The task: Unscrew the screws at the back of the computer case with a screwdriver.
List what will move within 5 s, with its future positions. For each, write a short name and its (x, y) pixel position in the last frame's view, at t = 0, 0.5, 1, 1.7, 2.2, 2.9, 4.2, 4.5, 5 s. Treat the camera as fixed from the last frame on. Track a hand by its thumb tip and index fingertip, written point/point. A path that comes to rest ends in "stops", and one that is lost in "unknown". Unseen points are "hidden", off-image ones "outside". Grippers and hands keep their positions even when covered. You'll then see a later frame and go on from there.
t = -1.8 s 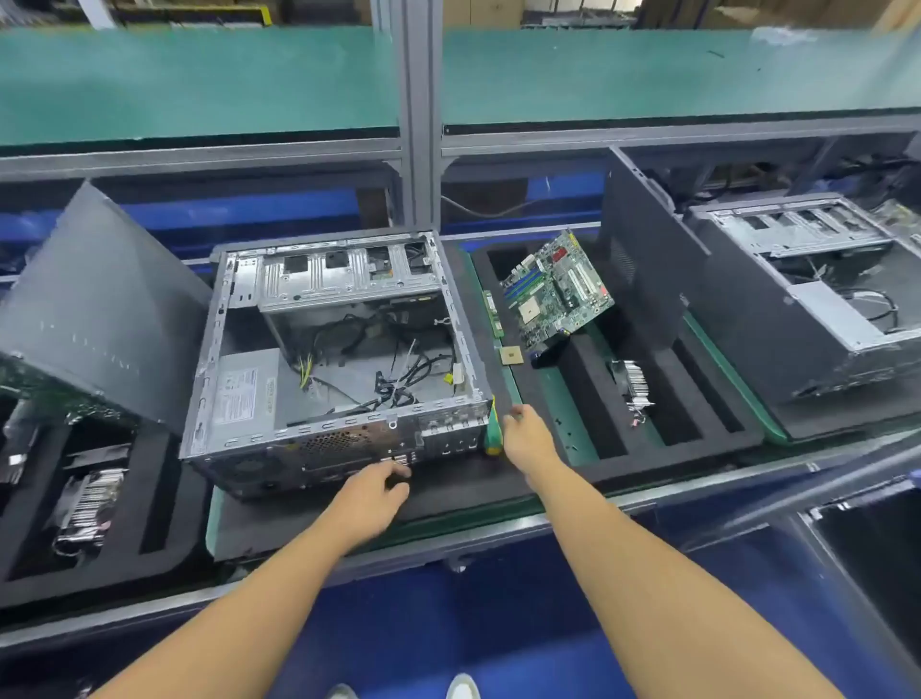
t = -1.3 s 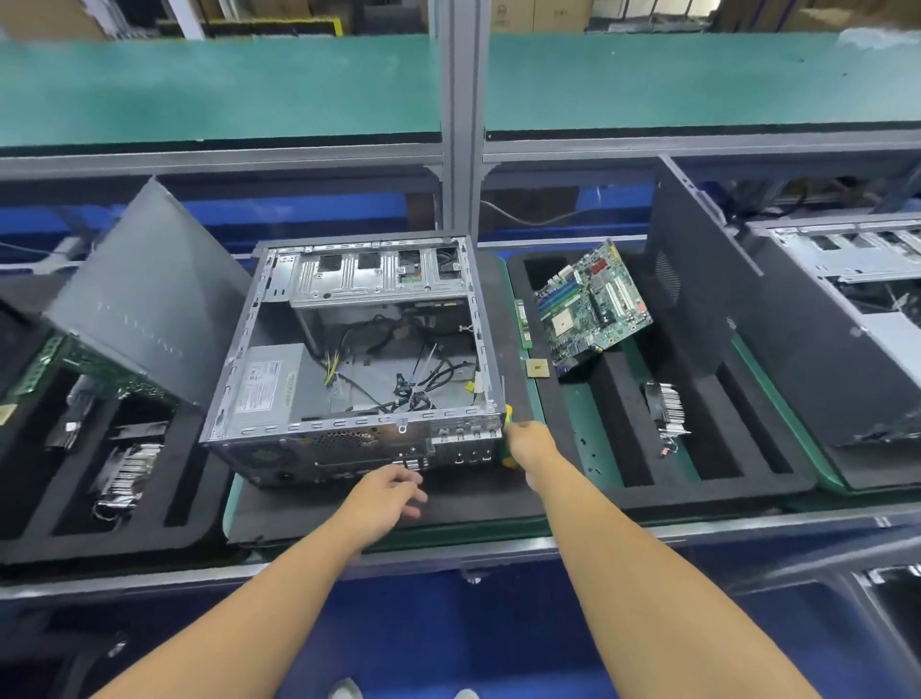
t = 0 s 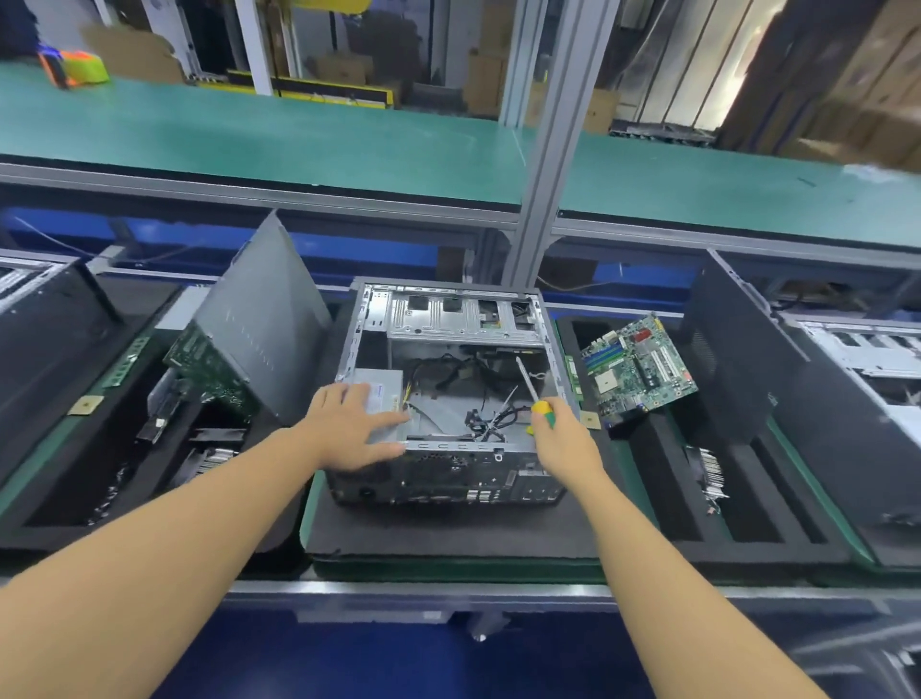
green and yellow screwdriver: (543, 409) (503, 464) (463, 497) (431, 526) (399, 538) (395, 537) (393, 539) (387, 539) (395, 542)
left hand: (401, 445)/(409, 409) (391, 464)/(407, 424) (393, 465)/(415, 428) (390, 459)/(415, 430) (393, 462)/(416, 431) (393, 462)/(416, 431) (389, 465)/(418, 426) (387, 462)/(404, 391) (388, 461)/(402, 393)
right hand: (540, 411)/(534, 412) (497, 458)/(498, 449) (458, 479)/(475, 460) (428, 521)/(418, 499) (396, 516)/(398, 476) (391, 525)/(393, 484) (390, 533)/(370, 533) (386, 535)/(353, 561) (394, 532)/(374, 559)

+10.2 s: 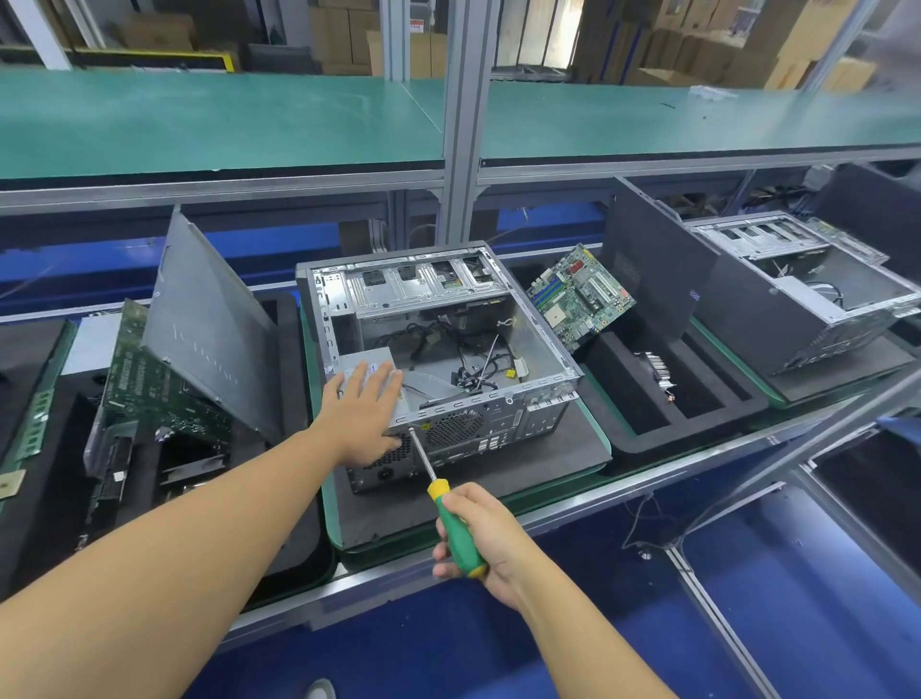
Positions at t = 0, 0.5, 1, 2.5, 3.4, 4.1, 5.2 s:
right hand: (441, 500)/(441, 511) (448, 504)/(422, 519) (439, 500)/(441, 506) (433, 504)/(440, 497) (446, 509)/(420, 519) (446, 504)/(424, 510) (442, 494)/(442, 496)

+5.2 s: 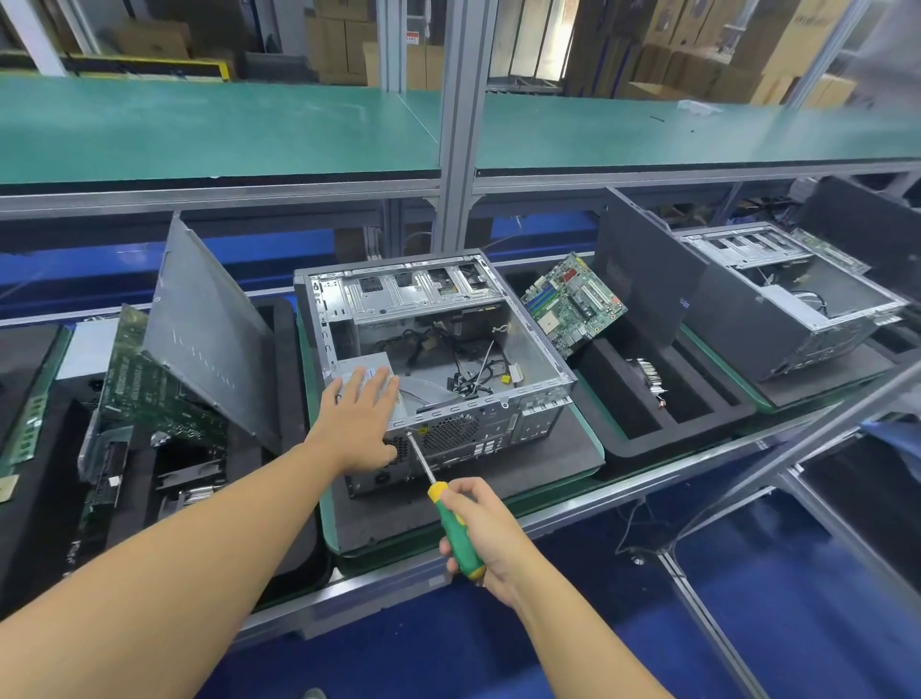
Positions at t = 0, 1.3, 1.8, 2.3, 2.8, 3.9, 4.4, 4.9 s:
green and yellow screwdriver: (443, 503) (439, 502) (435, 505) (440, 501) (443, 500) (509, 465) (542, 424) (588, 366)
left hand: (394, 442)/(395, 372) (375, 422)/(381, 426) (380, 431)/(399, 452) (437, 454)/(428, 464) (425, 448)/(426, 445) (456, 451)/(465, 465) (523, 415)/(519, 447) (547, 382)/(535, 377)
right hand: (439, 496)/(439, 499) (429, 506)/(437, 491) (429, 508)/(428, 495) (438, 493)/(421, 501) (436, 502)/(440, 507) (482, 471)/(488, 479) (515, 433)/(516, 429) (568, 371)/(574, 385)

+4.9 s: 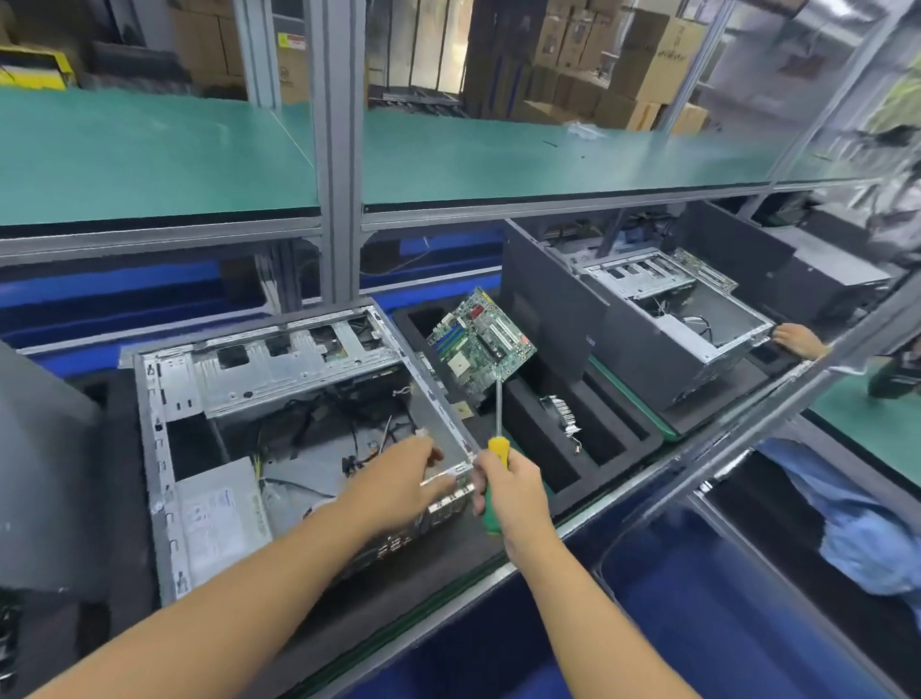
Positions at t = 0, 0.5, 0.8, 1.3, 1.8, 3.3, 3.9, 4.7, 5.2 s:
green and yellow screwdriver: (498, 453) (531, 449) (560, 444) (542, 440) (491, 412) outside outside outside outside
left hand: (454, 473)/(440, 463) (464, 442)/(456, 456) (462, 416)/(458, 429) (462, 419)/(455, 427) (413, 443)/(418, 447) (201, 615)/(264, 513) stops
right hand: (477, 460)/(483, 478) (518, 463)/(519, 464) (557, 456)/(567, 461) (537, 453)/(540, 459) (474, 418)/(486, 433) outside outside/(244, 683) outside/(239, 692) outside/(242, 690)

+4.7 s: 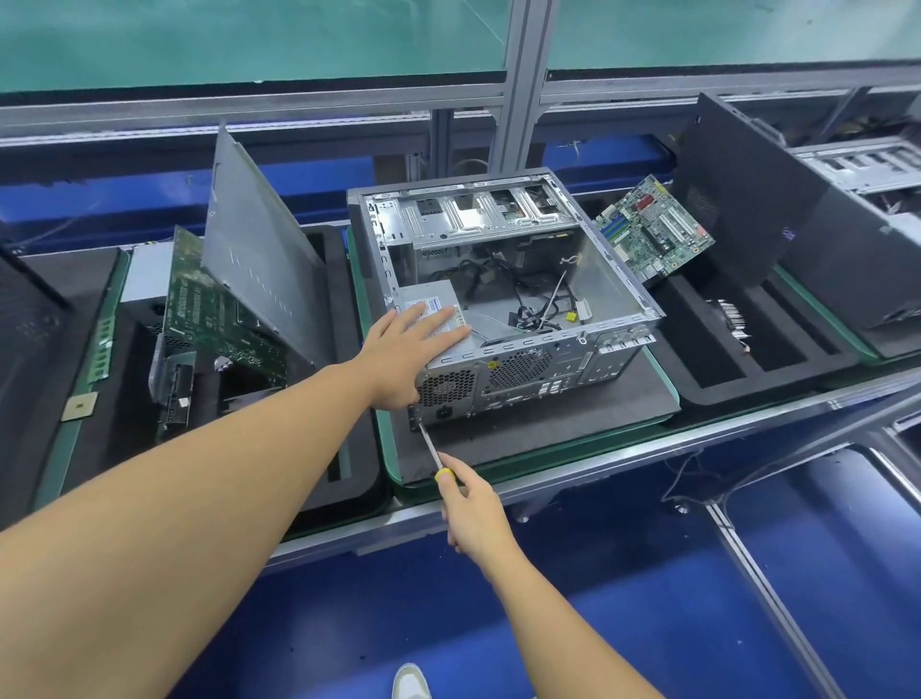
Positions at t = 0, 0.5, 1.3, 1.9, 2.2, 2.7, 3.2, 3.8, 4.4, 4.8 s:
right hand: (445, 471)/(435, 453) (445, 472)/(435, 454) (448, 468)/(438, 451) (443, 475)/(434, 493) (442, 476)/(436, 502) (438, 481)/(420, 491) (430, 480)/(422, 498) (435, 479)/(433, 496) (443, 492)/(443, 500) (452, 492)/(428, 507)

